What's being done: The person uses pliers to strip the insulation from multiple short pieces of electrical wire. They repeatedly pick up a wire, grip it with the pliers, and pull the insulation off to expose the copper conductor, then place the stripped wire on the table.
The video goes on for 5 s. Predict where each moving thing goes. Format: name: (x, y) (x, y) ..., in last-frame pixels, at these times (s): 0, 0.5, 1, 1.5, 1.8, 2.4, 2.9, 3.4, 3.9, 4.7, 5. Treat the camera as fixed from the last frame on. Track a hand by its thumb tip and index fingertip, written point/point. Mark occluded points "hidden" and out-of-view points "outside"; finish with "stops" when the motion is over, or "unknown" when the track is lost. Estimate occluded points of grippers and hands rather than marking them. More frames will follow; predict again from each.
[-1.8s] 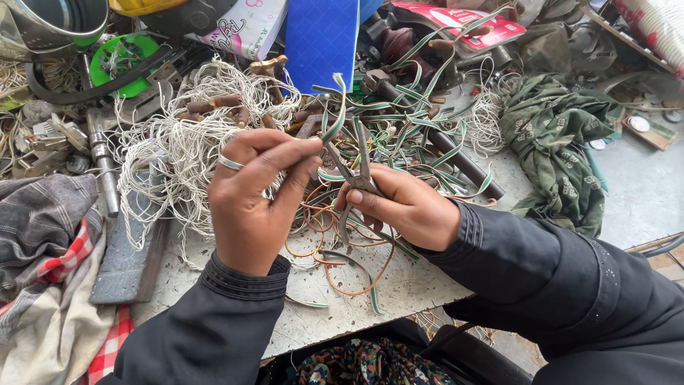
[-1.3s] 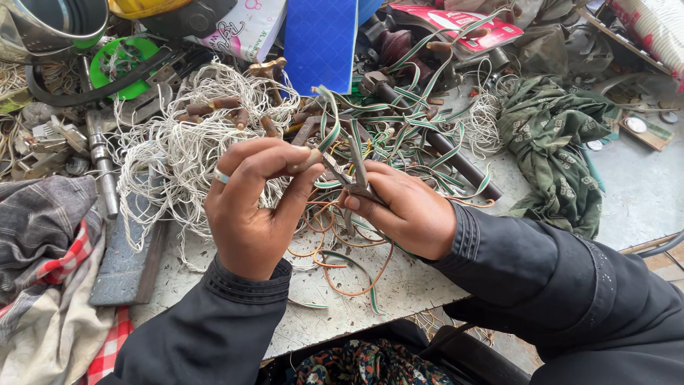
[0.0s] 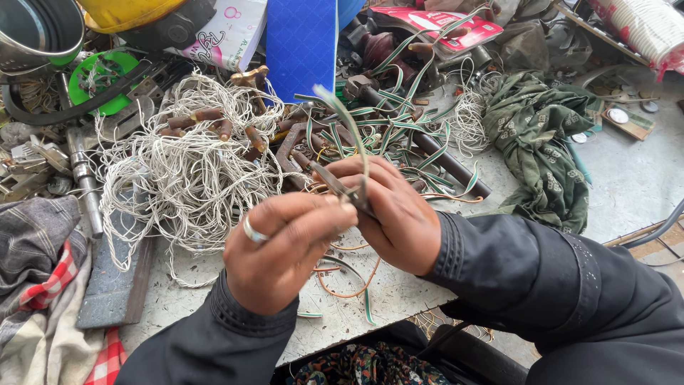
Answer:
metal needle-nose pliers: (354, 197) (370, 202) (354, 182) (358, 176) (355, 165) (359, 161) (341, 203) (345, 196) (346, 193) (349, 191) (344, 182)
brown connector with green-white striped wire: (346, 203) (342, 210) (335, 193) (332, 189) (326, 189) (275, 151) (287, 158) (319, 182) (326, 192) (331, 200) (324, 187)
left hand: (343, 227)/(346, 210) (345, 236)/(352, 222) (354, 204)/(336, 191) (347, 201)/(336, 187) (337, 197)/(342, 189) (287, 164)/(279, 147) (297, 171)/(278, 155) (322, 196)/(312, 177) (330, 205)/(322, 187) (344, 208)/(330, 192) (333, 195)/(317, 189)
right hand: (350, 212)/(336, 186) (359, 218)/(349, 194) (349, 206)/(358, 174) (344, 230)/(339, 195) (353, 240)/(367, 224) (371, 210)/(322, 174) (357, 233)/(310, 198) (354, 222)/(330, 193) (339, 219)/(324, 198) (341, 222)/(345, 199) (339, 214)/(333, 182)

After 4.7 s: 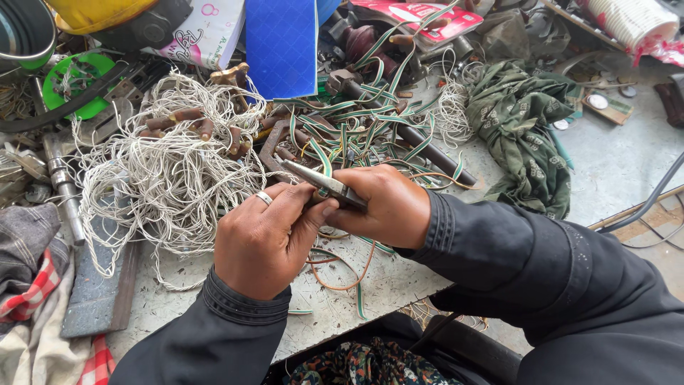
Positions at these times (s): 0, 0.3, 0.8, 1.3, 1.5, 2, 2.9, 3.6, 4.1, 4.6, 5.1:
metal needle-nose pliers: (333, 188) (328, 179) (317, 177) (325, 170) (359, 101) (405, 52) (437, 48) (366, 122) (338, 149) (341, 129) (354, 122)
brown connector with green-white striped wire: (315, 197) (308, 185) (288, 181) (302, 177) (277, 173) hidden hidden hidden hidden hidden hidden
brown connector with green and yellow wires: hidden hidden hidden hidden hidden hidden (343, 138) (289, 121) (247, 127) (254, 126) (265, 123)
left hand: (328, 205)/(314, 189) (316, 192)/(301, 186) (303, 187)/(282, 180) (308, 184)/(293, 171) (281, 164)/(272, 159) (258, 153)/(237, 114) (352, 136)/(336, 134) (283, 124)/(280, 109) (254, 120)/(240, 115) (257, 122)/(249, 112) (266, 127)/(272, 117)
right hand: (326, 219)/(330, 197) (324, 211)/(317, 180) (321, 206)/(314, 183) (315, 212)/(329, 195) (360, 124)/(336, 137) (398, 76)/(364, 67) (436, 58)/(387, 73) (370, 137)/(325, 147) (338, 163)/(305, 169) (344, 145)/(305, 146) (357, 138)/(323, 148)

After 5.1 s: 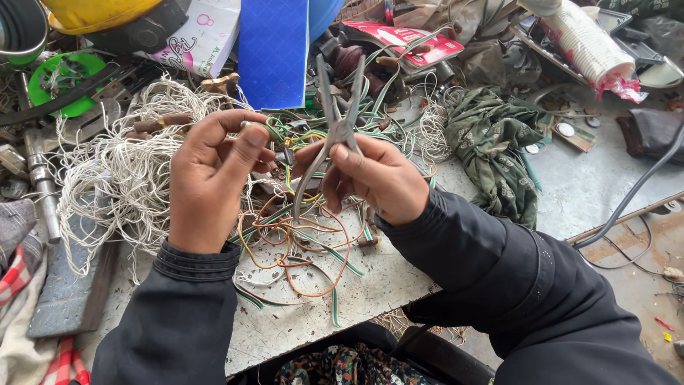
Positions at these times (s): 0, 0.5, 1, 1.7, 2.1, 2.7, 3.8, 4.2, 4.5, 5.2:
metal needle-nose pliers: (341, 132) (339, 151) (351, 145) (333, 162) (348, 144) (340, 152) (335, 160) (375, 137) (335, 180) (355, 132)
brown connector with green and yellow wires: (256, 128) (292, 146) (291, 142) (273, 135) (278, 140) (279, 140) (264, 137) (272, 149) (280, 164) (305, 146)
left hand: (256, 132)/(263, 123) (291, 154)/(289, 137) (283, 143)/(279, 129) (266, 135)/(272, 113) (270, 143)/(284, 121) (277, 142)/(275, 123) (253, 123)/(244, 124) (264, 137)/(244, 139) (281, 137)/(260, 152) (304, 158)/(304, 137)
right hand: (343, 147)/(311, 155) (338, 167)/(309, 156) (347, 165)/(320, 156) (326, 175)/(306, 155) (338, 160)/(316, 146) (333, 167)/(310, 162) (326, 180)/(304, 156) (351, 157)/(332, 126) (325, 197)/(296, 152) (352, 148)/(328, 136)

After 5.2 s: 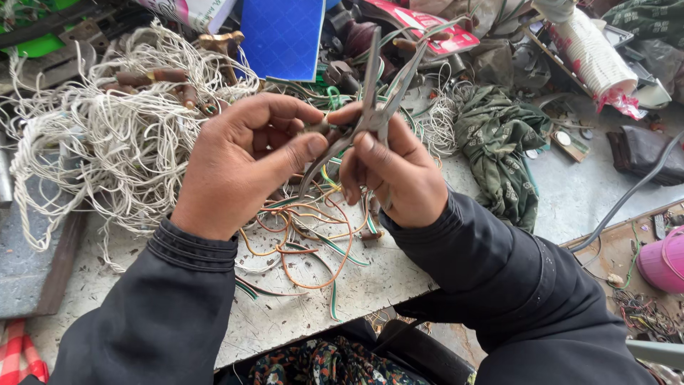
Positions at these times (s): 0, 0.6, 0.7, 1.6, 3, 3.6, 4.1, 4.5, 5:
metal needle-nose pliers: (373, 121) (404, 94) (372, 114) (306, 182) (319, 161) (312, 160) (314, 160) (317, 155) (314, 148)
brown connector with green and yellow wires: (318, 128) (270, 94) (260, 85) (267, 104) (310, 132) (302, 131) (312, 139) (314, 141) (299, 152)
left hand: (317, 142)/(317, 118) (252, 87)/(259, 91) (234, 80)/(244, 82) (252, 100)/(243, 118) (303, 139)/(296, 124) (296, 131)/(286, 126) (311, 143)/(302, 131) (314, 144)/(302, 136) (319, 157)/(301, 139)
right hand: (368, 137)/(341, 121) (398, 106)/(369, 74) (359, 133)/(330, 101) (309, 200)/(290, 148) (319, 184)/(290, 163) (326, 202)/(294, 158) (318, 185)/(297, 154) (322, 179)/(296, 152) (311, 191)/(307, 148)

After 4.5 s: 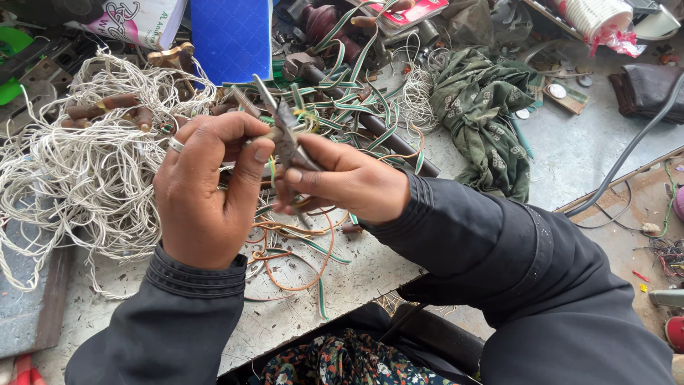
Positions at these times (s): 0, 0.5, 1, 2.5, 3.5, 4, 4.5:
metal needle-nose pliers: (286, 149) (279, 142) (281, 139) (267, 131) (259, 142) (262, 175) (246, 179)
brown connector with green and yellow wires: (269, 137) (253, 151) (236, 149) (247, 148) (228, 114) (130, 95) (126, 83)
left hand: (269, 139)/(256, 133) (275, 153)/(252, 138) (251, 155)/(230, 139) (278, 152)/(241, 140) (225, 108)/(217, 130) (117, 89)/(130, 98) (141, 85)/(130, 64)
right hand: (293, 173)/(266, 149) (285, 187)/(273, 143) (277, 187)/(266, 154) (262, 178)/(265, 189) (272, 178)/(252, 168) (271, 209)/(232, 180) (263, 215)/(240, 202)

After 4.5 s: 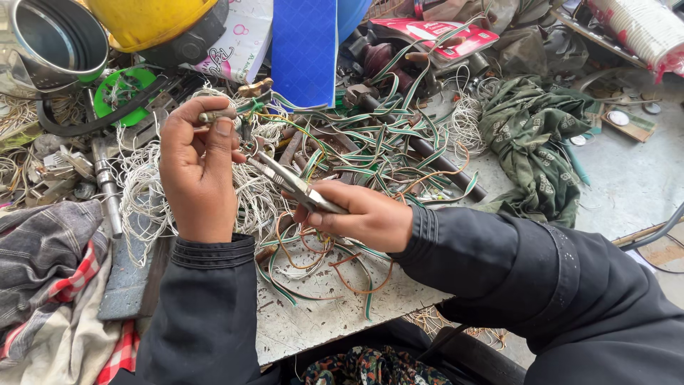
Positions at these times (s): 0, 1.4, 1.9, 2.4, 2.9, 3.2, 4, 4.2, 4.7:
metal needle-nose pliers: (298, 190) (315, 168) (313, 171) (320, 166) (319, 161) (322, 157) (328, 147) (331, 143) (333, 141)
brown connector with green and yellow wires: (218, 115) (256, 122) (250, 131) (257, 122) (266, 121) (271, 131) (307, 148) stops
left hand: (228, 117)/(222, 102) (258, 132)/(248, 115) (259, 131)/(252, 120) (259, 126)/(254, 116) (271, 128)/(264, 114) (280, 140)/(273, 118) (309, 157)/(303, 144) (315, 156)/(300, 142) (322, 156)/(305, 144)
right hand: (310, 222)/(293, 210) (316, 196)/(305, 191) (319, 197)/(306, 191) (328, 195)/(314, 191) (323, 186)/(311, 173) (326, 181)/(314, 172) (328, 172)/(317, 159) (324, 168)/(319, 149) (322, 182)/(334, 162)

